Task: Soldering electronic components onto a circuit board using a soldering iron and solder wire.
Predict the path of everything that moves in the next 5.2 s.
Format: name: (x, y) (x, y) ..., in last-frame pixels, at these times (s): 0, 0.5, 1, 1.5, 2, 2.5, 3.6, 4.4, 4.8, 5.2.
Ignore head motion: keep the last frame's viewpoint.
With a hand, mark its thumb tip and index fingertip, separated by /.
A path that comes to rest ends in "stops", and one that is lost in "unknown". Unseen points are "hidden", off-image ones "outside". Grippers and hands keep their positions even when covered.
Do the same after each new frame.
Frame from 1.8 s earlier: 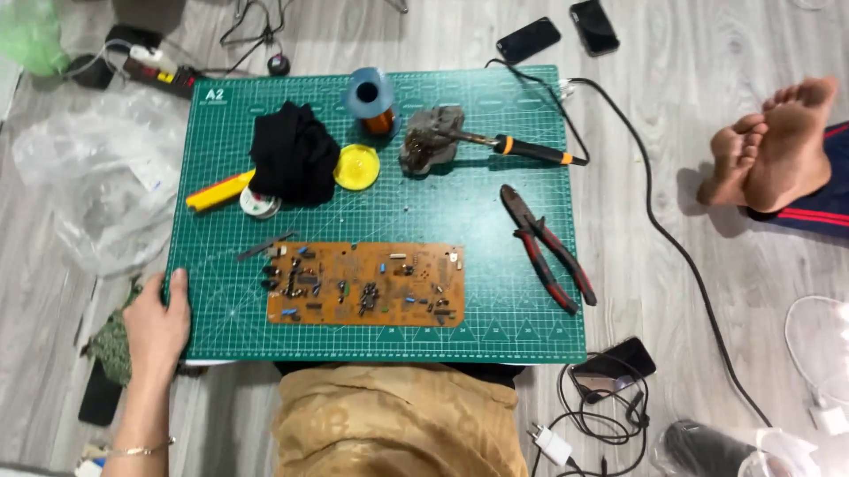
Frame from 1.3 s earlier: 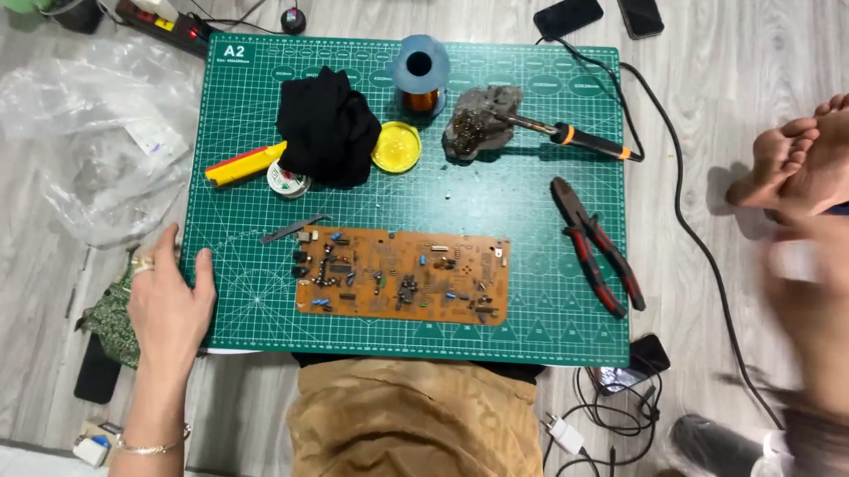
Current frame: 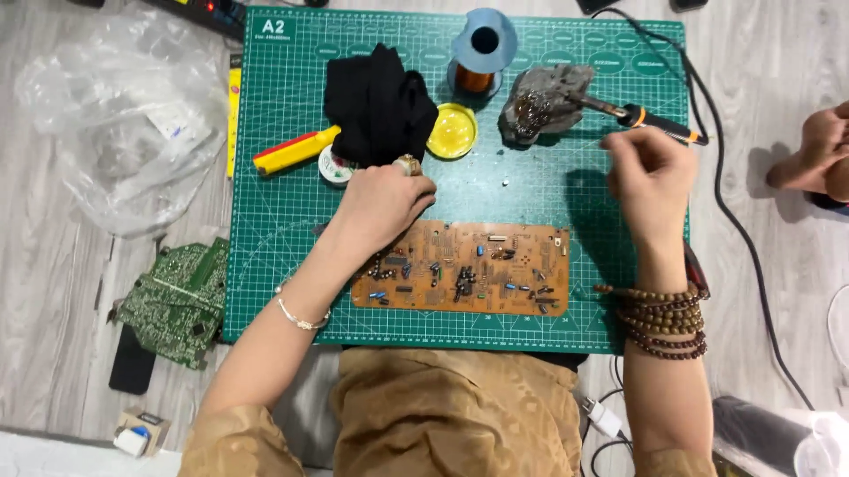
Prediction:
black and orange soldering iron: (637, 118) (637, 118) (648, 107) (701, 132) (650, 193) (624, 196) (635, 195) stops
left hand: (429, 197)/(427, 190) (434, 195)/(427, 187) (431, 198)/(432, 189) (433, 215)/(441, 205) (456, 226)/(459, 221) (460, 230)/(467, 226) (453, 227)/(457, 222) stops
right hand: (612, 142)/(603, 153) (695, 127)/(667, 169) (685, 98)/(673, 125) (771, 123)/(720, 115) (685, 164)/(678, 178) (652, 172)/(652, 188) (663, 169)/(661, 185) stops

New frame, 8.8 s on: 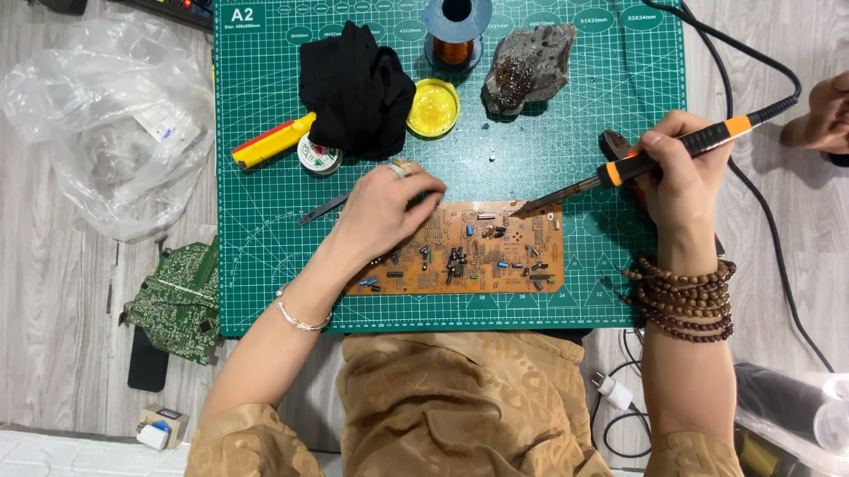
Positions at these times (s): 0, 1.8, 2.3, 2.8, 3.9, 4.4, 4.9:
brown and green rectangular circuit board: (452, 248) (439, 272) (439, 272) (430, 290) (479, 256) stops
black and orange soldering iron: (626, 168) hidden hidden (672, 161) (687, 167) (619, 190) (608, 196)
left hand: (435, 196)/(439, 188) (443, 182)/(438, 184) (483, 250)/(460, 186) (456, 320)/(449, 226) (443, 301)/(459, 211) (444, 308)/(459, 215) (447, 309)/(464, 222)

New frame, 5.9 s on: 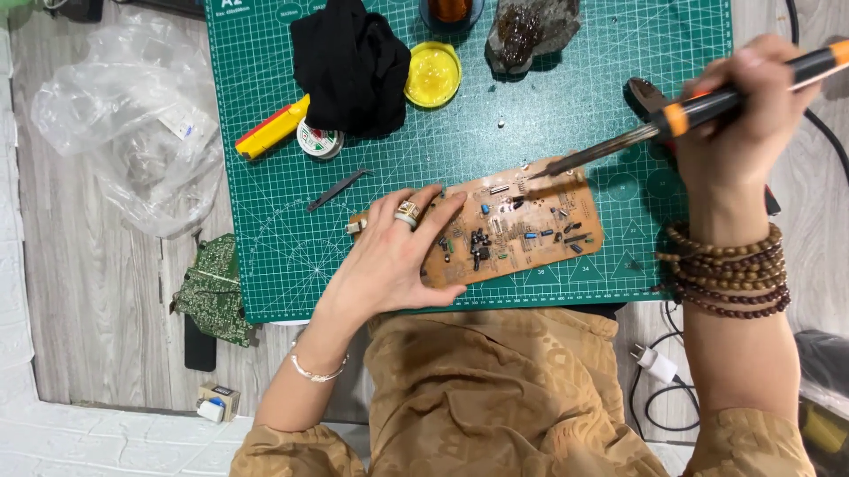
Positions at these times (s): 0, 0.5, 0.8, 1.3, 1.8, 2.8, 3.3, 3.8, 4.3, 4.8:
brown and green rectangular circuit board: (480, 229) (461, 199) (465, 191) (462, 198) (469, 208) (421, 235) (421, 235) (421, 235) (433, 236) (447, 235)
black and orange soldering iron: (687, 115) (824, 80) (791, 89) (784, 92) (825, 97) (598, 186) (599, 192) (627, 215) (638, 226) (688, 210)
left hand: (460, 289)/(457, 194) (372, 269)/(456, 208) (387, 253)/(475, 203) (391, 254)/(479, 211) (443, 297)/(419, 197) unknown
right hand: (745, 59)/(742, 70) outside outside/(827, 72) outside/(818, 71) outside/(838, 59) (626, 162)/(606, 168) (632, 166)/(616, 171) (670, 192)/(651, 197) (685, 204)/(664, 206) (744, 188)/(711, 199)

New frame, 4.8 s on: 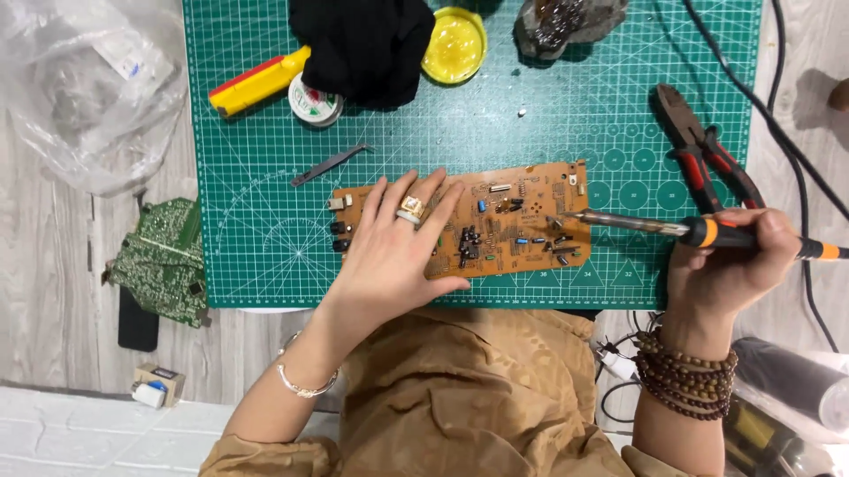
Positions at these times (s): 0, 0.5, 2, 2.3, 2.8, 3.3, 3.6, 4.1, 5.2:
brown and green rectangular circuit board: (463, 224) (478, 224) (477, 213) (481, 215) (497, 168) (493, 187) (501, 198) (499, 191) (514, 166)
black and orange soldering iron: (711, 233) (758, 222) (756, 216) (756, 217) (774, 227) (781, 231) (767, 229) (738, 218) (668, 227)
left hand: (464, 283)/(458, 181) (463, 280)/(488, 196) (452, 285)/(448, 174) (436, 273)/(433, 181) (415, 195)/(426, 171) (423, 152)/(426, 144) (437, 161)/(442, 145) (441, 264)/(417, 162) (471, 255)/(429, 170)
right hand: (773, 220)/(739, 227) (823, 211)/(774, 223) (827, 209)/(781, 213) (828, 209)/(784, 213) (843, 216)/(797, 226) outside/(806, 227) (838, 217)/(790, 226) (808, 209)/(758, 215) (721, 218)/(682, 218)

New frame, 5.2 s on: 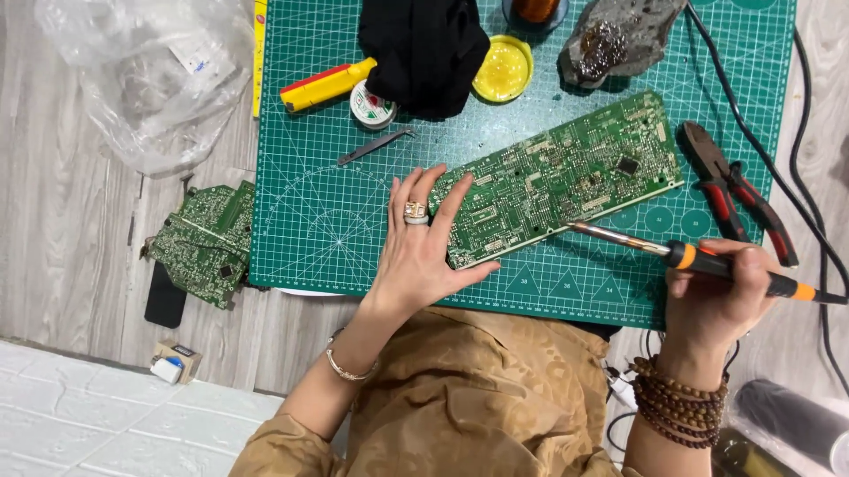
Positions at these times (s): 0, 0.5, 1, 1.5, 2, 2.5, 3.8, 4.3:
black and orange soldering iron: (695, 260) (637, 272) (625, 272) (626, 272) (624, 274) (618, 272) stops
right hand: (749, 256)/(711, 252) (680, 267)/(657, 262) (665, 268)/(642, 261) (666, 266)/(643, 261) (664, 267)/(642, 263) (653, 269)/(635, 261) stops

